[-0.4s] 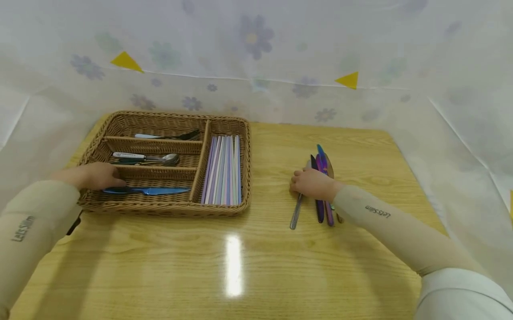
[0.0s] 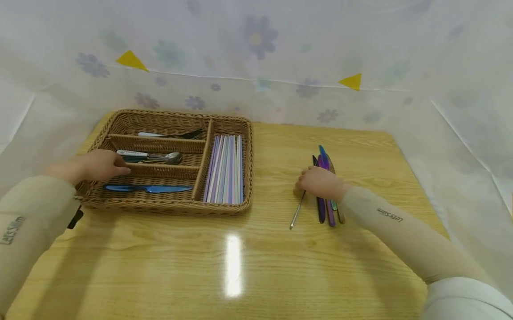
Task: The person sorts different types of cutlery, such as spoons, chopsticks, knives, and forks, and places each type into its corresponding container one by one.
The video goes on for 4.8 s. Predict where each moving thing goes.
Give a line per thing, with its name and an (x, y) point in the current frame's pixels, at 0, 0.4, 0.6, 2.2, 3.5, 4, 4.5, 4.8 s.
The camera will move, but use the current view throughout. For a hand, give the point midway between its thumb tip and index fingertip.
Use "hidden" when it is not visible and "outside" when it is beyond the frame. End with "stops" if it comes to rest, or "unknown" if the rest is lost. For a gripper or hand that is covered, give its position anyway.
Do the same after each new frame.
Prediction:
silver table knife: (303, 196) (308, 188) (304, 188) (193, 167) hidden hidden (153, 182) (153, 182)
right hand: (308, 190) (312, 188) (308, 188) (312, 156) (331, 175) (331, 183) (321, 192) (317, 193)

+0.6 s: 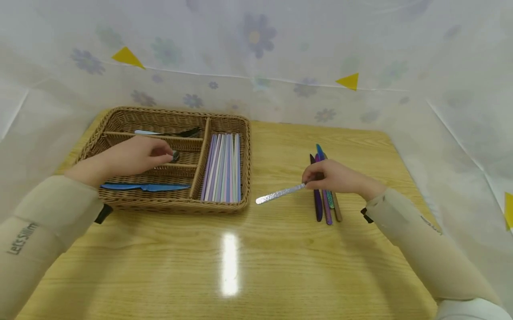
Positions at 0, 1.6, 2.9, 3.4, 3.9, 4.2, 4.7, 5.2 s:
silver table knife: (301, 187) (191, 165) hidden hidden (150, 181) stops
dark purple table knife: (317, 191) (317, 191) (317, 191) (317, 191) (319, 189) (316, 189) (315, 180) (317, 176)
left hand: (177, 160) (167, 163) unknown
right hand: (306, 186) (310, 154) (329, 173) (328, 182) (319, 191) (314, 192) (311, 188) (312, 177)

